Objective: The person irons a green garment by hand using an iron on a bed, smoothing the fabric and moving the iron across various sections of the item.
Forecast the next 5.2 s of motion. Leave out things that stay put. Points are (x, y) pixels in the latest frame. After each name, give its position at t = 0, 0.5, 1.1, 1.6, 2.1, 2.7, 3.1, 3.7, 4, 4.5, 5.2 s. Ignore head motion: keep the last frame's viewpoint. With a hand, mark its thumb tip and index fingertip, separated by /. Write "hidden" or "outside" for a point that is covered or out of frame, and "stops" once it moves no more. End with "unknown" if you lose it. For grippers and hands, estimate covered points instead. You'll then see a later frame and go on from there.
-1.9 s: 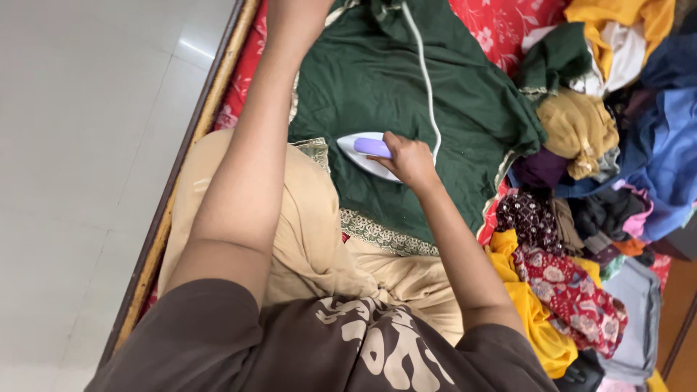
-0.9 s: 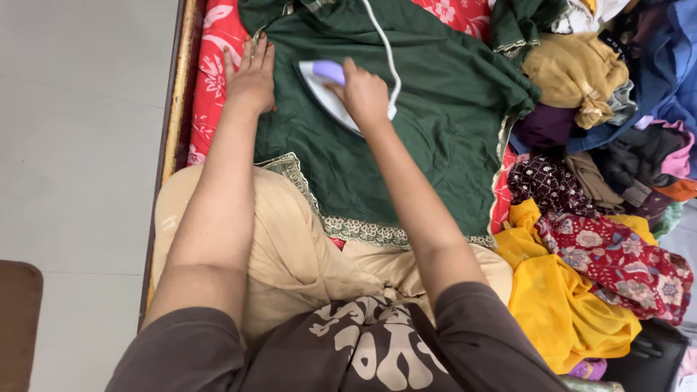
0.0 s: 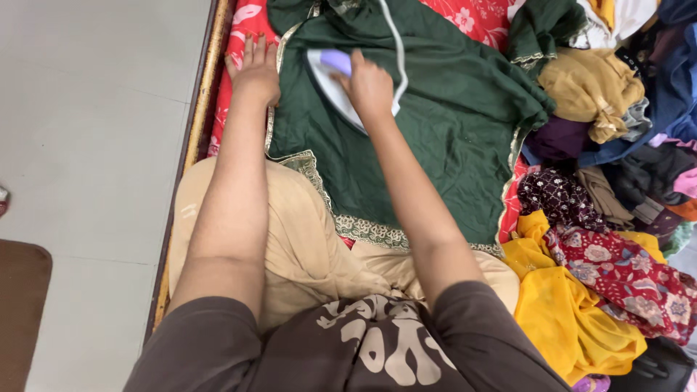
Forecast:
white iron with purple handle: (340, 81) (379, 163) (437, 175) (496, 147) (476, 209) (524, 133) (479, 155) (489, 146) (493, 145) (496, 178) (498, 175)
left hand: (272, 103)/(269, 42) (307, 97)/(311, 60) (295, 137)/(309, 76) (290, 132)/(306, 68) (297, 122)/(314, 57) (414, 233)/(431, 209) (437, 170)/(444, 133) (429, 180)/(434, 128) (426, 181)/(433, 131) (461, 142)/(472, 123) (453, 121)/(457, 118)
right hand: (334, 78)/(358, 64) (371, 159)/(392, 149) (429, 175)/(449, 170) (492, 137)/(510, 136) (470, 209)/(488, 202) (520, 124)/(542, 122) (477, 142)/(495, 139) (484, 141)/(506, 138) (486, 136)/(508, 130) (492, 168)/(514, 170) (494, 164)/(513, 168)

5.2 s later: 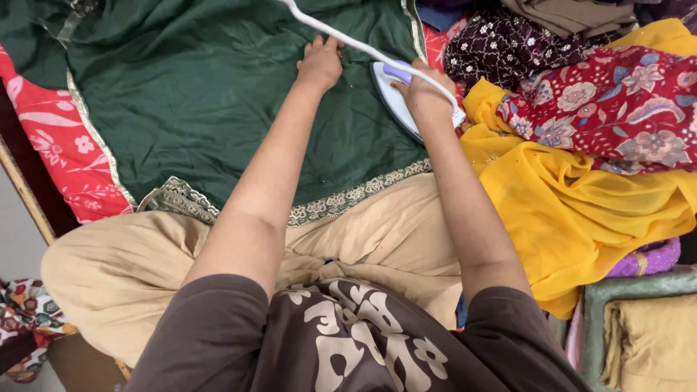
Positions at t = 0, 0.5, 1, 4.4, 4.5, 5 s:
white iron with purple handle: (403, 94) (408, 48) (380, 155) (361, 149) (359, 139) (359, 74)
left hand: (338, 58)/(342, 51) (359, 146)/(366, 121) (292, 220)/(298, 192) unknown
right hand: (390, 84)/(414, 75) (401, 34)/(424, 20) (378, 161)/(387, 142) (365, 161)/(364, 145) (355, 149)/(365, 131) (350, 65)/(369, 46)

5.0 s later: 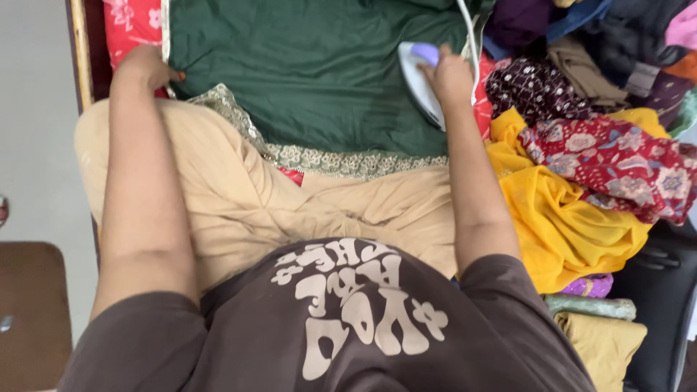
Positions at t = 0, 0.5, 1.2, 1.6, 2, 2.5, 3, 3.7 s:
white iron with purple handle: (426, 76) (429, 87) (423, 64) (406, 107) (447, 65) (399, 98) (366, 124) (281, 91)
left hand: (182, 80)/(162, 70) (192, 44)/(165, 14) (397, 177)/(406, 154) (393, 187)/(406, 166) (367, 173)/(379, 163) (200, 55)/(168, 52) (202, 69)/(174, 58) (200, 75)/(179, 69)
right hand: (423, 66)/(445, 57) (424, 76)/(447, 66) (418, 49)/(441, 42) (399, 103)/(420, 90) (441, 51)/(464, 42) (392, 103)/(411, 87) (361, 126)/(377, 109) (274, 92)/(291, 72)

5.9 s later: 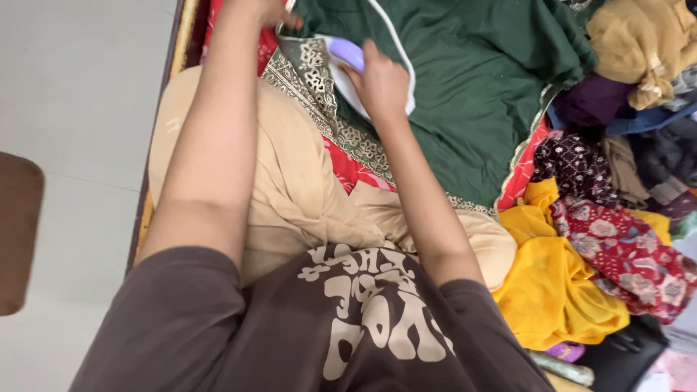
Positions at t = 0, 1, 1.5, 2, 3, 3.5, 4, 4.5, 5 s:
white iron with purple handle: (353, 70) (324, 55) (357, 121) (443, 188) (453, 185) (350, 112) (305, 71) (379, 134) (393, 141)
green garment with gold trim: (441, 71) (440, 79) (429, 89) (426, 105) (420, 96) (435, 86) (445, 91) (445, 91) (462, 94)
left hand: (295, 29)/(280, 9) (268, 50)/(253, 44) (263, 54)/(237, 7) (252, 52)/(234, 26) (254, 49)/(240, 38) (259, 38)/(245, 28) unknown
right hand: (340, 67)/(367, 55) (316, 55)/(345, 40) (348, 124)/(371, 109) (436, 191)/(453, 180) (446, 187)/(467, 182) (338, 111)/(365, 98) (295, 71)/(323, 59) (368, 133)/(394, 124) (383, 139)/(410, 132)

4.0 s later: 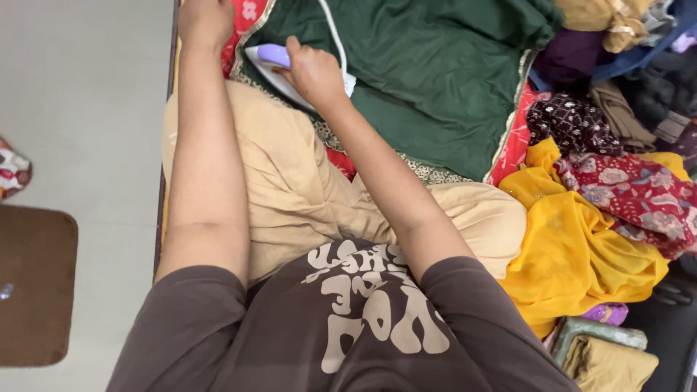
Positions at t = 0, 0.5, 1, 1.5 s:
white iron with purple handle: (283, 69) (365, 112) (379, 115) (411, 130)
green garment with gold trim: (408, 60) (408, 60) (438, 55) (419, 67)
right hand: (274, 71)/(296, 53) (354, 113)/(377, 99) (369, 116)/(393, 103) (403, 127)/(428, 116)

